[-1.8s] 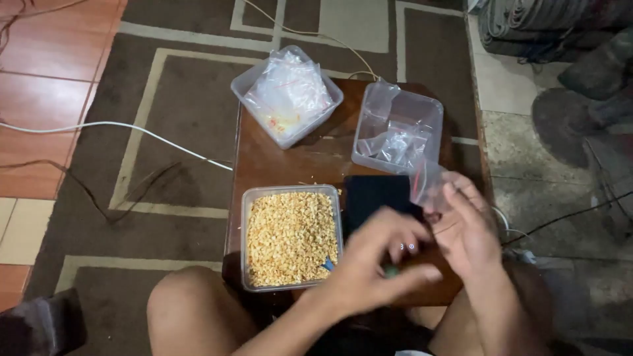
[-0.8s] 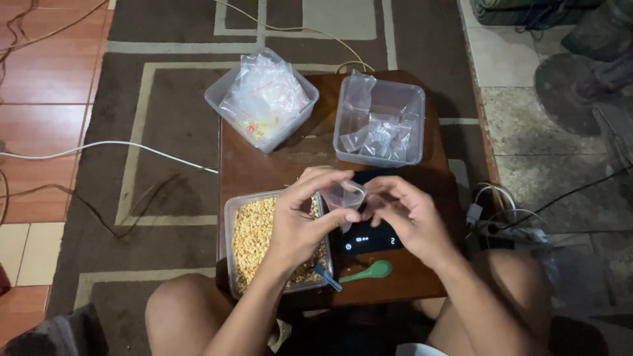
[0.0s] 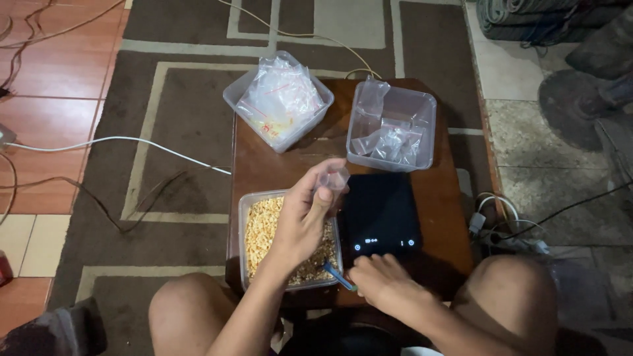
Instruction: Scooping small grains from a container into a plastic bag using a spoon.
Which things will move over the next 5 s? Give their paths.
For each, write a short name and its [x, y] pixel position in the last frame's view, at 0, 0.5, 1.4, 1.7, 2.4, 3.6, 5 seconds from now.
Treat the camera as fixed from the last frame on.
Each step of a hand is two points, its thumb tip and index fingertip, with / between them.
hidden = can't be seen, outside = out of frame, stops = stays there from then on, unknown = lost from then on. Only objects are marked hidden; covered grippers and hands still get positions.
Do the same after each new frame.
small clear plastic bag: [331, 184] [328, 183] [334, 183] [331, 180] [337, 183] [296, 172] [306, 197]
green plastic spoon: hidden hidden [409, 293] [401, 263] [400, 276] [335, 241] [338, 238]
left hand: [330, 187]/[345, 165] [341, 196]/[335, 161] [347, 198]/[340, 164] [340, 188]/[338, 163] [351, 193]/[346, 167] [310, 182]/[297, 149] [325, 218]/[312, 174]
right hand: [361, 289]/[360, 287] [368, 287]/[368, 287] [394, 272]/[388, 262] [411, 255]/[416, 254] [400, 268]/[407, 265] [344, 241]/[340, 226] [348, 225]/[342, 220]

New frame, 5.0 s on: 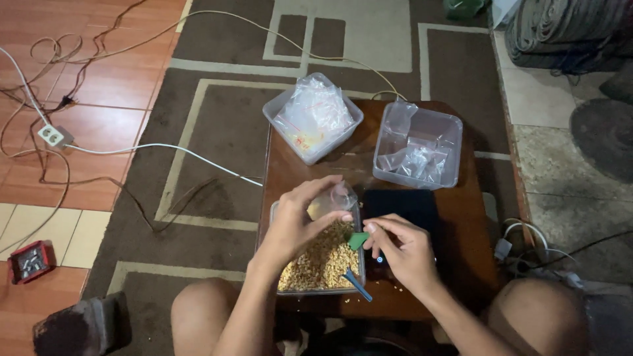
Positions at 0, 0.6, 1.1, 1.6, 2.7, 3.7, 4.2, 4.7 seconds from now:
small clear plastic bag: [333, 201] [334, 216] [339, 224] [349, 229] [340, 209] [345, 189] [345, 198] [344, 203]
green plastic spoon: [363, 238] [378, 229] [373, 226] [368, 231] [388, 210] [357, 231] [372, 230] [373, 229]
left hand: [351, 221]/[340, 180] [337, 234]/[337, 204] [349, 250]/[351, 211] [364, 247]/[370, 227] [353, 226]/[352, 192] [352, 198]/[351, 174] [358, 217]/[351, 181] [358, 223]/[356, 184]
right hand: [370, 231]/[364, 227] [395, 214]/[385, 212] [393, 225]/[384, 217] [375, 242]/[372, 229] [418, 220]/[414, 213] [368, 236]/[366, 227] [385, 224]/[377, 227] [388, 220]/[380, 223]

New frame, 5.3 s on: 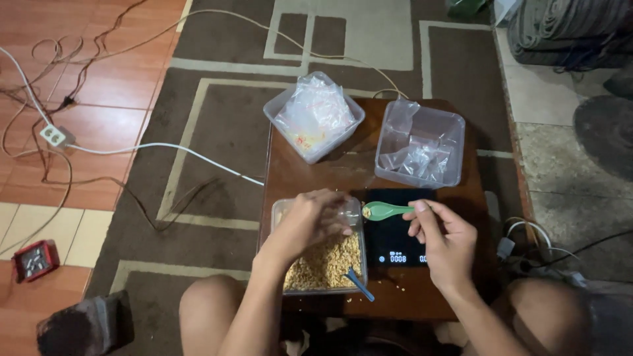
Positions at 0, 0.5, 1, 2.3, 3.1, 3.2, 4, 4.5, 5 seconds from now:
small clear plastic bag: [342, 212] [344, 211] [343, 202] [346, 190] [338, 211] [337, 214] [335, 202] [335, 200] [337, 207]
green plastic spoon: [389, 211] [379, 211] [395, 203] [368, 229] [379, 219] [385, 213] [375, 216] [367, 224] [374, 220]
left hand: [342, 236]/[346, 204] [349, 232]/[353, 201] [353, 220]/[353, 187] [363, 206]/[355, 175] [337, 230]/[341, 197] [332, 234]/[338, 204] [343, 215]/[340, 184] [347, 216]/[343, 184] [339, 222]/[343, 189]
right hand: [421, 206]/[410, 204] [405, 214]/[396, 210] [431, 206]/[418, 202] [384, 222]/[375, 227] [402, 210]/[392, 213] [414, 207]/[404, 208] [395, 215]/[386, 212] [381, 222]/[371, 223] [388, 215]/[380, 218]

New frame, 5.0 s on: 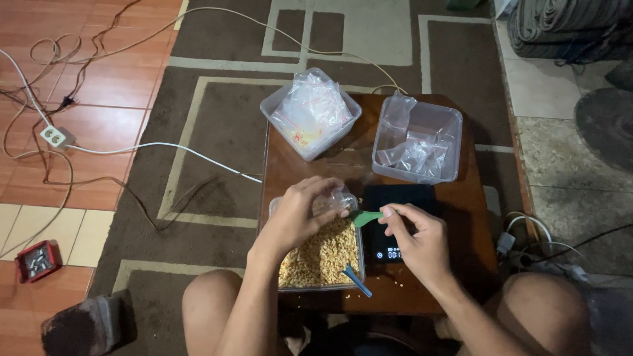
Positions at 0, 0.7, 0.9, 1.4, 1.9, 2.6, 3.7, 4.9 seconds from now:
small clear plastic bag: [335, 203] [337, 210] [335, 208] [333, 201] [345, 205] [337, 186] [339, 214] [339, 200]
green plastic spoon: [372, 216] [364, 206] [373, 203] [378, 206] [368, 222] [362, 233] [375, 211] [362, 226]
left hand: [338, 218]/[341, 185] [335, 229]/[342, 198] [335, 228]/[341, 199] [342, 214]/[339, 184] [338, 206]/[349, 173] [348, 197]/[342, 168] [345, 234]/[349, 204] [346, 211]/[343, 183]
right hand: [386, 210]/[379, 213] [389, 212]/[378, 206] [400, 208]/[389, 203] [399, 213]/[393, 203] [382, 226]/[377, 217] [378, 228]/[371, 225] [398, 218]/[391, 208] [375, 227]/[370, 220]

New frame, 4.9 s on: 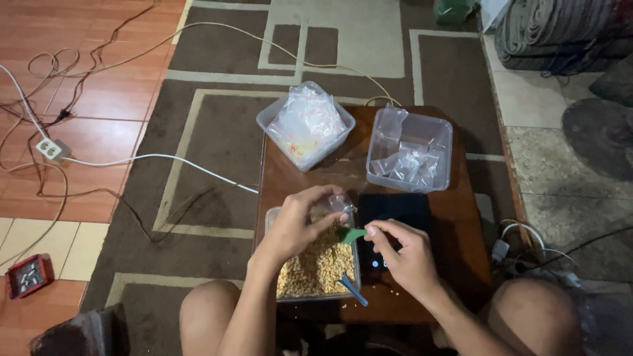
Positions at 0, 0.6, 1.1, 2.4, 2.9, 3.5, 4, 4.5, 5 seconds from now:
small clear plastic bag: [334, 209] [334, 213] [334, 220] [327, 210] [321, 202] [324, 198] [333, 220] [338, 230] [333, 219]
green plastic spoon: [357, 233] [366, 232] [372, 220] [359, 225] [359, 236] [359, 239] [371, 217] [354, 231] [370, 218]
left hand: [342, 220]/[338, 192] [338, 226]/[335, 196] [328, 242]/[336, 211] [315, 192]/[341, 176] [311, 187]/[330, 167] [335, 213]/[332, 180] [332, 242]/[345, 212] [345, 248]/[358, 220] [344, 238]/[348, 202]
right hand: [370, 234]/[365, 227] [383, 229]/[377, 222] [396, 217]/[387, 216] [374, 234]/[368, 222] [374, 236]/[368, 231] [380, 232]/[371, 228] [396, 223]/[387, 212] [366, 247]/[359, 233] [393, 232]/[387, 220]

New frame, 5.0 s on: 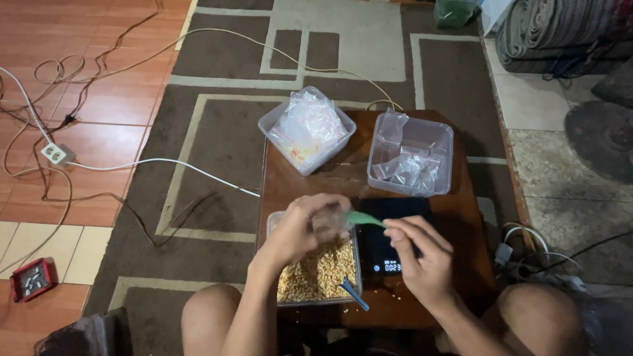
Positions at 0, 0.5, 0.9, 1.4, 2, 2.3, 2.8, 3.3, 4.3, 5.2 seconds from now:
small clear plastic bag: [331, 221] [328, 207] [328, 207] [329, 209] [330, 217] [332, 223] [330, 226] [330, 221] [330, 201] [328, 208]
green plastic spoon: [368, 220] [360, 223] [353, 226] [360, 235] [366, 232] [374, 221] [359, 222] [377, 212] [352, 228] [361, 231]
left hand: [342, 240]/[346, 204] [339, 224]/[335, 187] [339, 222]/[335, 189] [338, 223]/[335, 191] [338, 233]/[341, 201] [332, 245]/[339, 212] [332, 248]/[340, 213] [334, 242]/[339, 209] [340, 225]/[335, 178] [339, 227]/[334, 181]
right hand: [391, 234]/[385, 221] [376, 234]/[370, 221] [368, 236]/[362, 225] [374, 235]/[367, 229] [383, 226]/[375, 227] [400, 217]/[389, 217] [385, 223]/[374, 217] [403, 221]/[395, 212] [369, 233]/[364, 225] [377, 226]/[368, 227]

